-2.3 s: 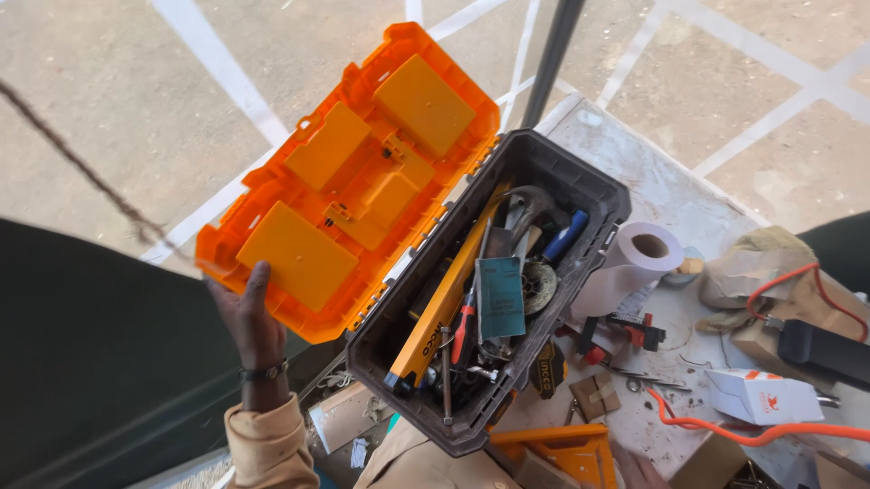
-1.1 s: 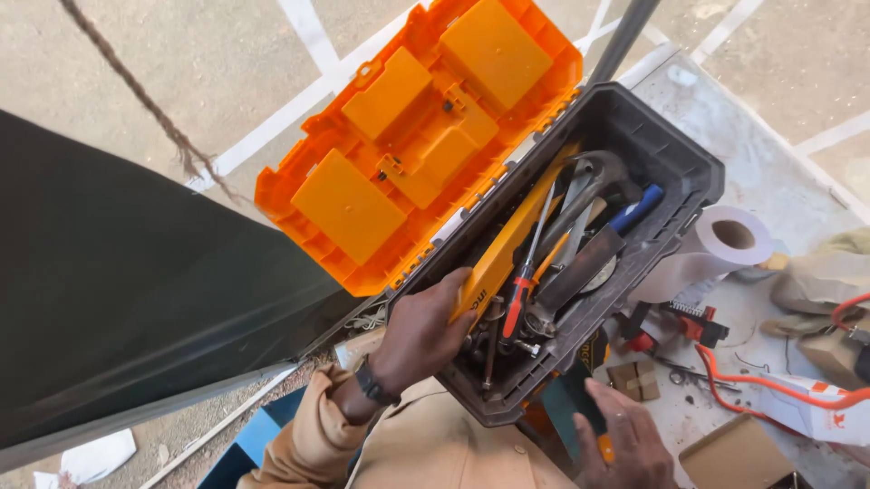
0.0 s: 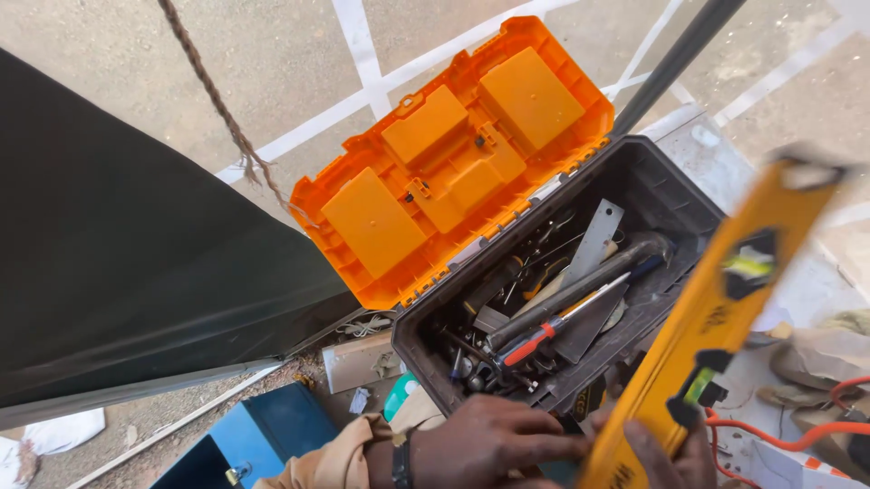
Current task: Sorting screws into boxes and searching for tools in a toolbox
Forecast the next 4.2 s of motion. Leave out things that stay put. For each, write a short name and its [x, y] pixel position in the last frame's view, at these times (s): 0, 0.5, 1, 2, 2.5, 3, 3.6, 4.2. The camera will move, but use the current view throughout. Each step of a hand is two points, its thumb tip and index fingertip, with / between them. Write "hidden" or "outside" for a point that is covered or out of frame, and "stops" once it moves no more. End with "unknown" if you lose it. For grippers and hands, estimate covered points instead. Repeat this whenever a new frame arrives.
yellow spirit level: [707, 329] hidden hidden [588, 456] stops
claw hammer with black handle: [578, 291] [600, 277] [615, 262] [652, 422] [642, 417] [640, 446] stops
red-handled screwdriver: [555, 326] [582, 297] [542, 304] hidden hidden hidden hidden hidden
metal try square: [591, 247] [591, 247] [591, 247] [591, 247] [591, 247] [587, 243] [604, 317] [618, 331]
small wooden-handled hammer: [551, 288] [551, 288] [551, 288] [551, 288] [551, 288] [538, 301] [554, 330] [546, 331]
orange tester screwdriver: [553, 316] [553, 316] [553, 316] [553, 316] [553, 316] [553, 316] [541, 370] [517, 381]
left hand: [557, 477]/[576, 419] [548, 332]/[556, 283] [548, 368]/[559, 307] [542, 445]/[540, 398] [536, 440]/[544, 401] [542, 443]/[532, 402] [536, 447]/[529, 413] [516, 461]/[518, 426]

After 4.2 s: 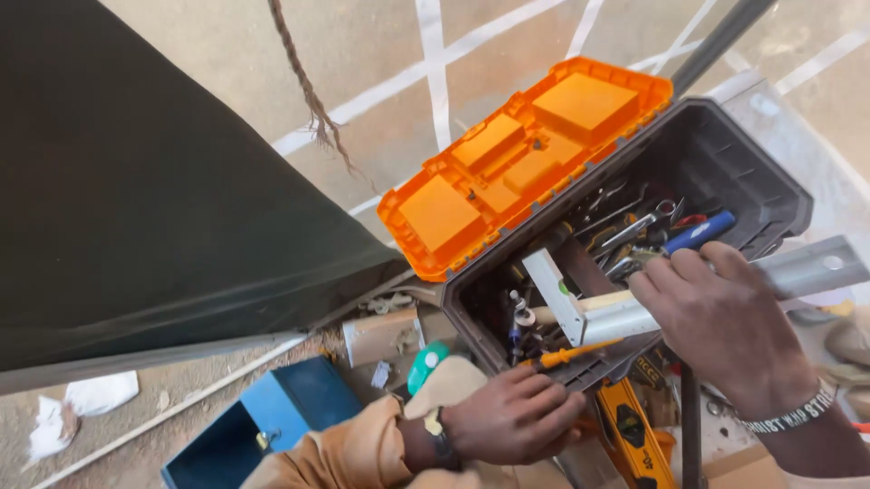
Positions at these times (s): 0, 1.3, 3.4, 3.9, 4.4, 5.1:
black toolbox with orange lid: [591, 224] [606, 244] [600, 238] [593, 226] [599, 217] [589, 218]
metal try square: [687, 302] [792, 375] [733, 461] hidden hidden hidden
small wooden-handled hammer: [605, 303] [760, 410] [675, 450] [670, 428] [663, 402] [663, 402]
orange tester screwdriver: [571, 355] [522, 331] stops
brown sandpaper strip: [582, 265] [582, 265] [582, 265] [611, 257] [685, 411] hidden
left hand: [580, 431]/[580, 397] [534, 269]/[556, 253] [509, 265]/[525, 216] [507, 256]/[518, 217] stops
right hand: [655, 279]/[665, 304] outside [660, 478]/[658, 423] [637, 279]/[628, 269] [673, 441]/[698, 407] [614, 263]/[613, 256]

